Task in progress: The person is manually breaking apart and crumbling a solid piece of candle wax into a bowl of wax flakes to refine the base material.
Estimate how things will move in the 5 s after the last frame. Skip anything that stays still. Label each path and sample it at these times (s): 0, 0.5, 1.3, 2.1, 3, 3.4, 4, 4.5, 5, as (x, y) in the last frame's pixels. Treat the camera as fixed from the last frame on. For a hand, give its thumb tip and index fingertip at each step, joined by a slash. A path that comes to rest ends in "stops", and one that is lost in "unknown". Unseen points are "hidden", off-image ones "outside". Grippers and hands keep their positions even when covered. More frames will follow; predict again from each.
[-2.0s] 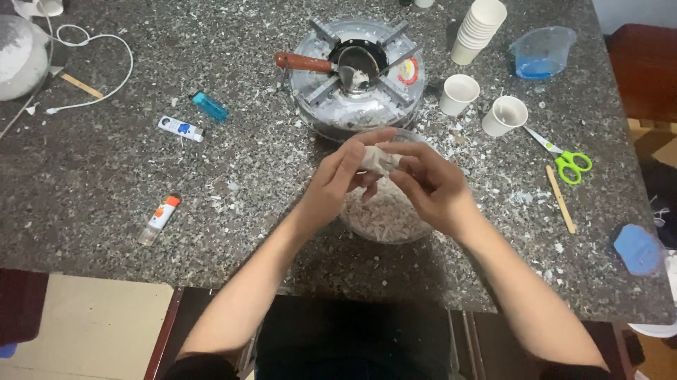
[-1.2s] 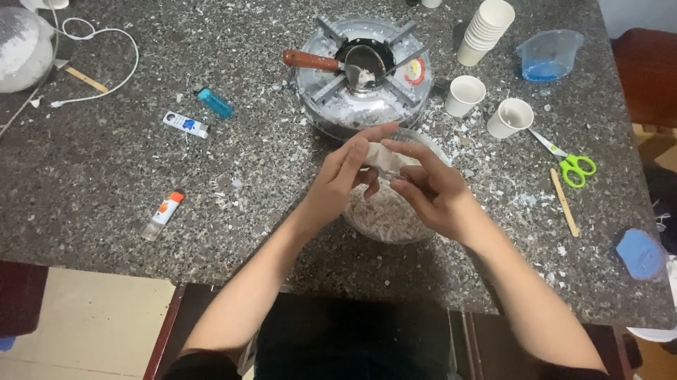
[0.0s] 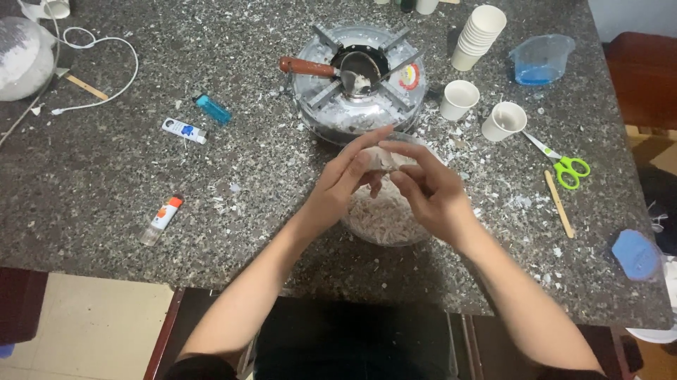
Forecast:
white candle wax chunk: (379, 159) (379, 164) (377, 167) (378, 164) (373, 156) (374, 159) (376, 145) (380, 152) (381, 158)
left hand: (362, 152)/(388, 128) (361, 153)/(395, 137) (364, 156)/(388, 129) (372, 161)/(388, 124) (365, 154)/(386, 139) (369, 156)/(394, 136) (386, 165)/(380, 116) (391, 170)/(388, 129) (391, 175)/(388, 132)
right hand: (394, 176)/(382, 146) (400, 178)/(387, 156) (395, 177)/(384, 162) (396, 168)/(385, 157) (395, 177)/(385, 151) (407, 167)/(397, 158) (415, 169)/(410, 135) (403, 176)/(392, 142) (401, 180)/(393, 163)

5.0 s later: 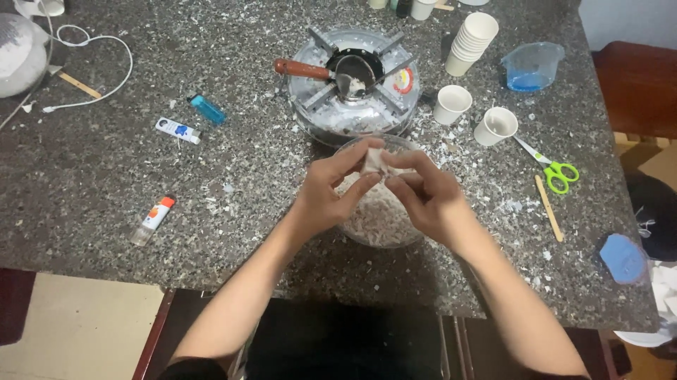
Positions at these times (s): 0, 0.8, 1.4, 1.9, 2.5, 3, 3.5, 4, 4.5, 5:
left hand: (384, 178)/(381, 135) (379, 172)/(384, 136) (381, 172)/(379, 135) (380, 172)/(377, 142) (384, 176)/(384, 149) (366, 168)/(374, 149) (370, 173)/(376, 151) (371, 174)/(377, 153) (374, 176)/(379, 160) (379, 180)/(380, 159)
right hand: (394, 183)/(387, 167) (392, 181)/(386, 153) (391, 176)/(390, 161) (397, 173)/(385, 145) (401, 174)/(391, 157) (393, 181)/(380, 150) (391, 184)/(382, 152) (389, 188)/(386, 155) (392, 179)/(392, 161) (401, 167)/(390, 155)

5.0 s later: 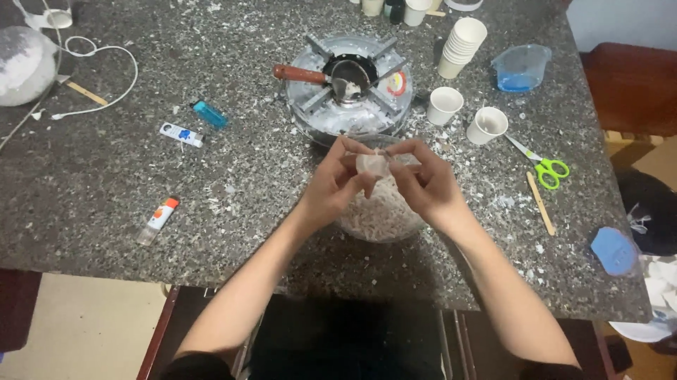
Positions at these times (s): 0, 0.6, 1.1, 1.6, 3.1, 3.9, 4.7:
left hand: (374, 177)/(374, 157) (367, 172)/(377, 155) (364, 168)/(373, 150) (362, 166)/(371, 150) (372, 172)/(369, 152) (375, 176)/(376, 157) (374, 180)/(375, 160)
right hand: (394, 164)/(385, 153) (395, 167)/(389, 163) (392, 176)/(383, 158) (385, 181)/(379, 153) (386, 184)/(377, 150) (394, 173)/(387, 160) (402, 172)/(388, 159)

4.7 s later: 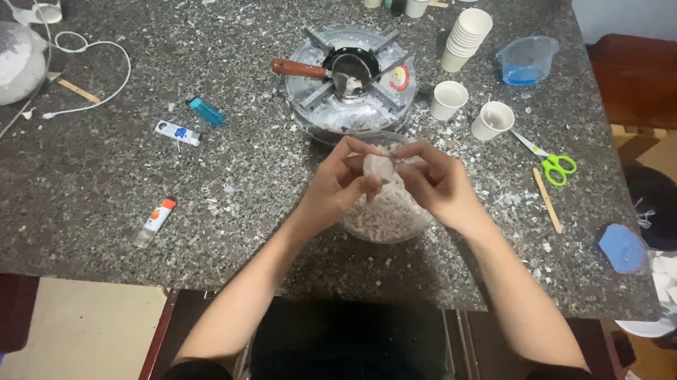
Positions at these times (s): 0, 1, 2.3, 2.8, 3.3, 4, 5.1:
white candle wax chunk: (379, 167) (373, 161) (377, 166) (375, 165) (378, 169) (371, 155) (380, 165)
left hand: (378, 179)/(378, 158) (380, 181)/(374, 152) (382, 179)/(386, 151) (382, 181)/(379, 154) (390, 179)/(384, 156) (379, 171)/(375, 142) (385, 179)/(383, 144)
right hand: (406, 170)/(392, 157) (395, 185)/(382, 148) (399, 177)/(393, 164) (395, 171)/(389, 157) (398, 170)/(388, 157) (395, 177)/(383, 145) (396, 183)/(387, 153)

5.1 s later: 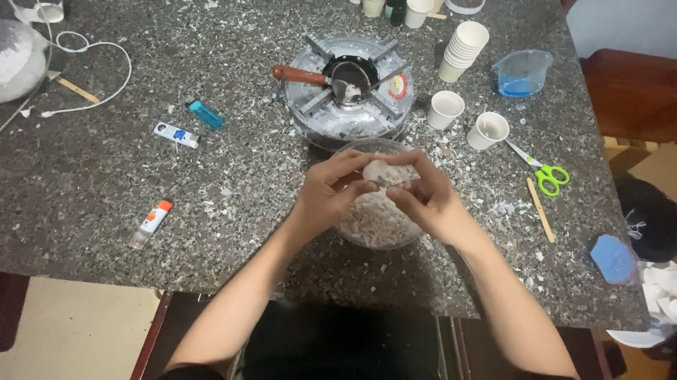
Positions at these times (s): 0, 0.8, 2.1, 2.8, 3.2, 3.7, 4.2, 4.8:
left hand: (381, 186)/(380, 152) (378, 179)/(382, 148) (382, 183)/(382, 156) (381, 187)/(384, 160) (370, 177)/(376, 139) (376, 185)/(376, 156) (375, 181)/(373, 152) (379, 189)/(376, 158)

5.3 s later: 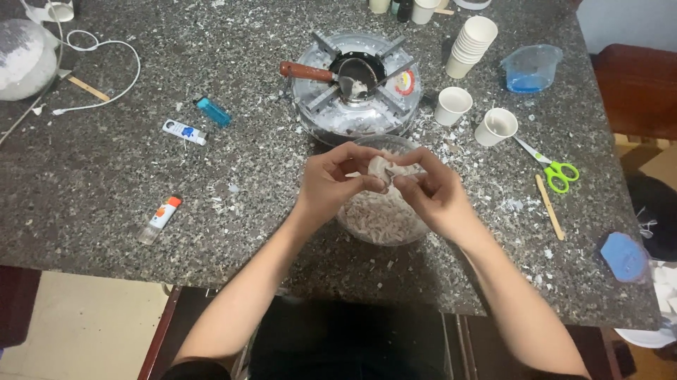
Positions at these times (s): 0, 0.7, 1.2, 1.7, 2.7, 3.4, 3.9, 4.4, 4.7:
right hand: (401, 179)/(392, 163) (409, 164)/(386, 153) (401, 180)/(391, 165) (395, 175)/(389, 146) (396, 189)/(387, 158) (402, 192)/(390, 168) (400, 189)/(395, 171) (398, 185)/(390, 160) (401, 181)/(390, 162)

